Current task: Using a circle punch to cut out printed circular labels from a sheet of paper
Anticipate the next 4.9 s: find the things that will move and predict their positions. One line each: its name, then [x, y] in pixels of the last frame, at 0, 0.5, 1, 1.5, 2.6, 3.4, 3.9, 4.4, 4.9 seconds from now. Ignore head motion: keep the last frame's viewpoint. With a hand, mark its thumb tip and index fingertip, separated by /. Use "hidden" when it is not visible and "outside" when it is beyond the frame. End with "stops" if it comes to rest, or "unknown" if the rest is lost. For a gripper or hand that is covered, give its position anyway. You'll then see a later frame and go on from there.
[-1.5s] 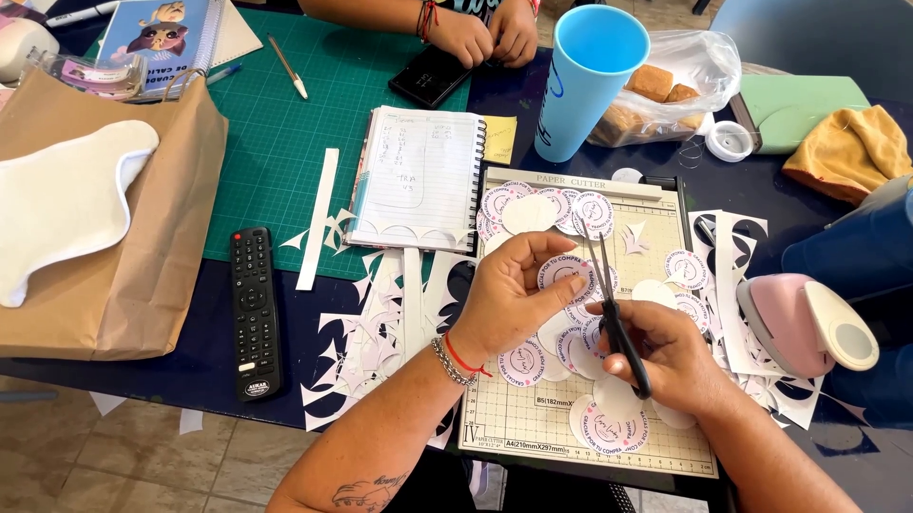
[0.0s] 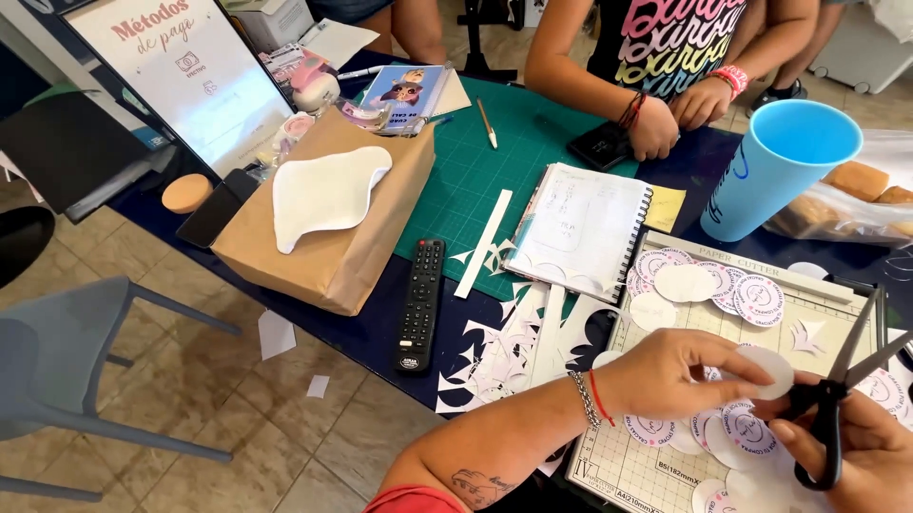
black-handled scissors: [830, 393] [791, 400] [778, 405] stops
round paper label: [762, 372] [738, 366] [730, 357] [734, 366] [737, 370] [733, 357] [742, 372] stops
left hand: [748, 395]/[768, 378] [741, 380]/[757, 344] [736, 367]/[746, 336] [736, 367]/[747, 339] [739, 373]/[744, 345] [738, 364]/[746, 334] [743, 379]/[750, 343] stops
right hand: [775, 428]/[791, 379] [750, 445]/[766, 392] [743, 451]/[756, 389] [751, 450]/[761, 391] [749, 459]/[747, 413] [770, 459]/[746, 398] [766, 463]/[747, 441] [759, 461]/[748, 436] [752, 456]/[746, 419]

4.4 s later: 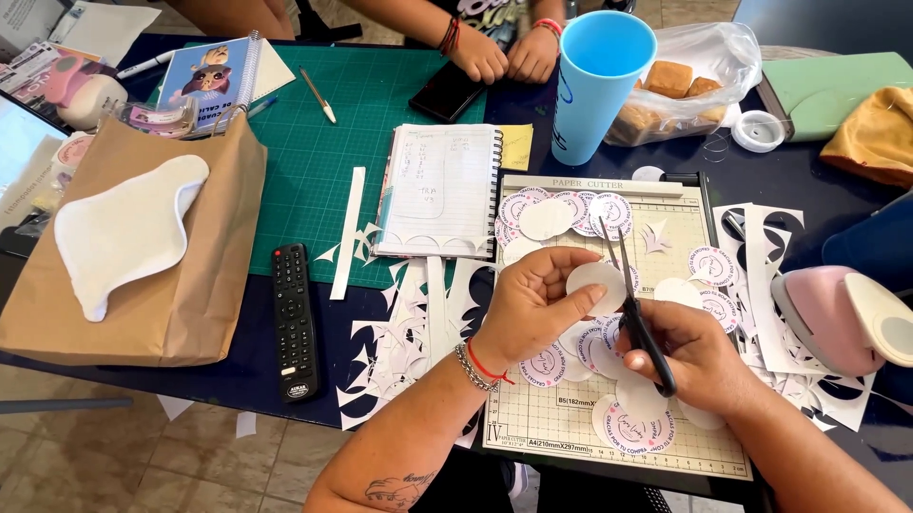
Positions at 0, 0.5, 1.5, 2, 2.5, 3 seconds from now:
left hand: [599, 294]/[597, 261] [602, 293]/[598, 259] [602, 291]/[598, 257] [600, 289]/[597, 258] [597, 290]/[597, 257] [591, 286]/[584, 245]
right hand: [627, 360]/[618, 338] [622, 357]/[615, 323] [622, 355]/[618, 318] stops

